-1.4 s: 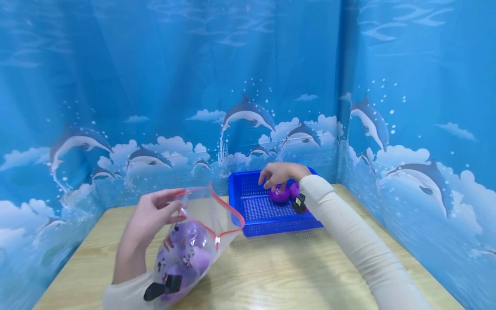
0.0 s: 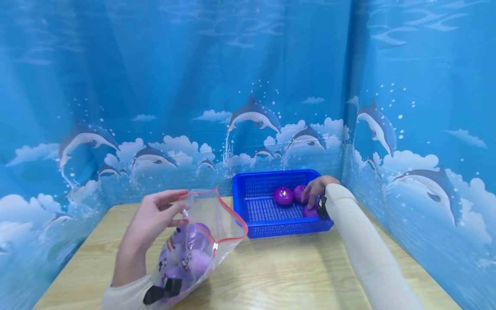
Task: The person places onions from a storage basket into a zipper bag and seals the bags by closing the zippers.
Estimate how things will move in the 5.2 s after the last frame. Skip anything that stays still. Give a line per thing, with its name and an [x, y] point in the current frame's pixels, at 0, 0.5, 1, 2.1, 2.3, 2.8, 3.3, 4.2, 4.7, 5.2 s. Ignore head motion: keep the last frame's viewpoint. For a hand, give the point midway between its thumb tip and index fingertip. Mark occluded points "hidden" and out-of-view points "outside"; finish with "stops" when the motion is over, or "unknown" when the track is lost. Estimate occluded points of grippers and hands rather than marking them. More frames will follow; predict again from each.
purple onion: [312, 212] [309, 212] [306, 213] [302, 214] [301, 214] [289, 216] [285, 215] [283, 207] [279, 197] [265, 189]
right hand: [305, 205] [305, 207] [303, 209] [297, 211] [297, 211] [296, 210] [281, 212] [278, 206] [274, 196] [260, 188]

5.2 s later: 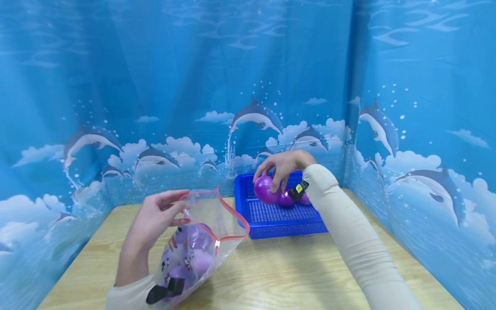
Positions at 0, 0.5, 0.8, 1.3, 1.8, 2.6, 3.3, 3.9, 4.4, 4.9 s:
purple onion: [267, 189] [249, 189] [236, 193] [227, 201] [221, 209] [219, 215] [220, 235] stops
right hand: [262, 188] [243, 188] [231, 193] [221, 201] [215, 210] [211, 217] [218, 205] [249, 190] [264, 193] [272, 194]

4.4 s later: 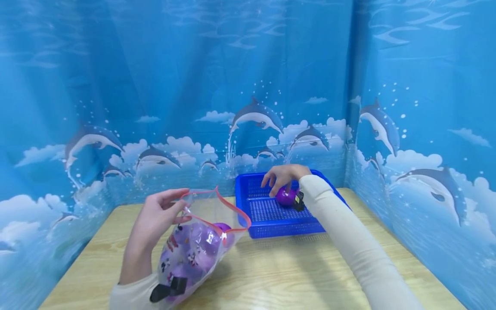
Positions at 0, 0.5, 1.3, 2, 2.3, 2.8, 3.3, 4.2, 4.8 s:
purple onion: [285, 197] [285, 197] [286, 195] [285, 198] [285, 200] [280, 202] [278, 202] [263, 186] [243, 182]
right hand: [265, 193] [272, 194] [278, 195] [281, 199] [280, 198] [277, 197] [275, 199] [262, 185] [240, 182]

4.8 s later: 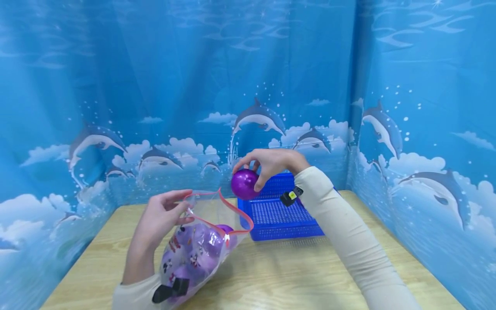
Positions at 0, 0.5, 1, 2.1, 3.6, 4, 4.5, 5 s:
purple onion: [246, 183] [224, 196] [216, 206] [199, 217] stops
right hand: [243, 184] [221, 197] [213, 210] [229, 187] [290, 190] [295, 193] [299, 197] [297, 200]

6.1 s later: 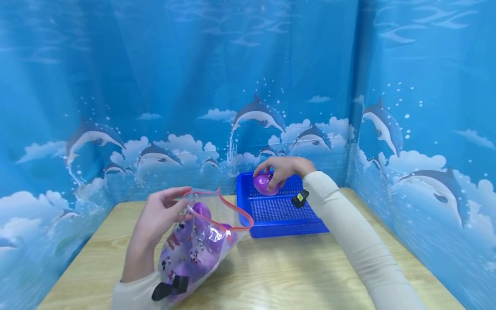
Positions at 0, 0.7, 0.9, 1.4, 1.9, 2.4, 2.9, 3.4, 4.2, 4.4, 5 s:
clear zipper bag with red seal: [199, 243] [198, 243] [198, 243] [198, 243] [199, 243] [199, 244] [200, 244] [206, 246] [195, 241] [198, 235] [193, 229]
purple onion: [266, 183] [241, 186] [235, 189] [229, 194] [222, 201] [216, 206] [228, 224] [231, 232] [193, 219] [193, 212] [203, 207]
left hand: [188, 194] [188, 194] [188, 194] [188, 194] [188, 194] [189, 193] [189, 193] [190, 192] [154, 196] [163, 208] [145, 203]
right hand: [260, 184] [235, 191] [231, 194] [224, 201] [218, 208] [212, 211] [220, 194] [222, 205] [228, 184] [228, 180] [237, 185]

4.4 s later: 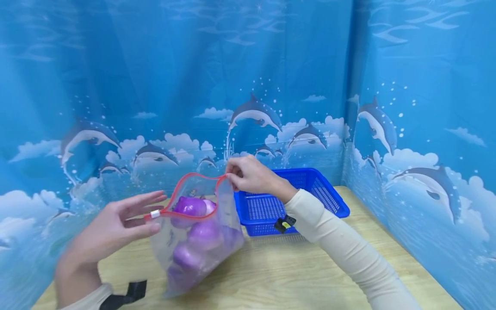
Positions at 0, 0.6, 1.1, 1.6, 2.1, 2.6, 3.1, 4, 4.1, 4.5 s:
purple onion: [190, 210] [201, 205] [211, 211] [217, 214] [219, 214] [222, 215] [221, 218] [223, 223] [222, 222] [218, 219]
left hand: [160, 207] [141, 202] [146, 200] [142, 199] [144, 195] [150, 194] [156, 197] [142, 202] [139, 203] [132, 203]
right hand: [226, 179] [235, 183] [232, 182] [234, 186] [210, 181] [158, 192] [155, 196] [184, 196] [187, 196] [205, 194]

